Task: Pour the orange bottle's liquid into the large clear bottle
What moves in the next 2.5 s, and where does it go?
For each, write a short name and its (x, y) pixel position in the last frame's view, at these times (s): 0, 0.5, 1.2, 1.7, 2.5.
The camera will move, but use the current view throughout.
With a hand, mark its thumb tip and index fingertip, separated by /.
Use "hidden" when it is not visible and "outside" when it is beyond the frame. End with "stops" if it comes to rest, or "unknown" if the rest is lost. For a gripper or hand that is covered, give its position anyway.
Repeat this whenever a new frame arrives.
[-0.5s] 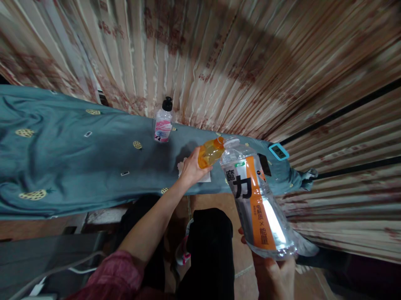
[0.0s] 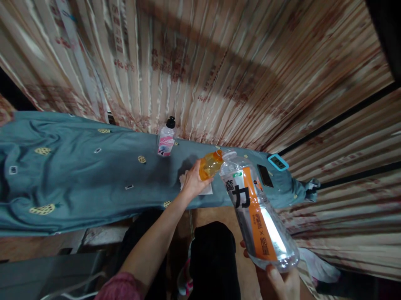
right hand: (267, 258)/(264, 236) (260, 256)/(260, 234) (262, 251)/(260, 231) (261, 251)/(259, 232) (261, 255)/(263, 231)

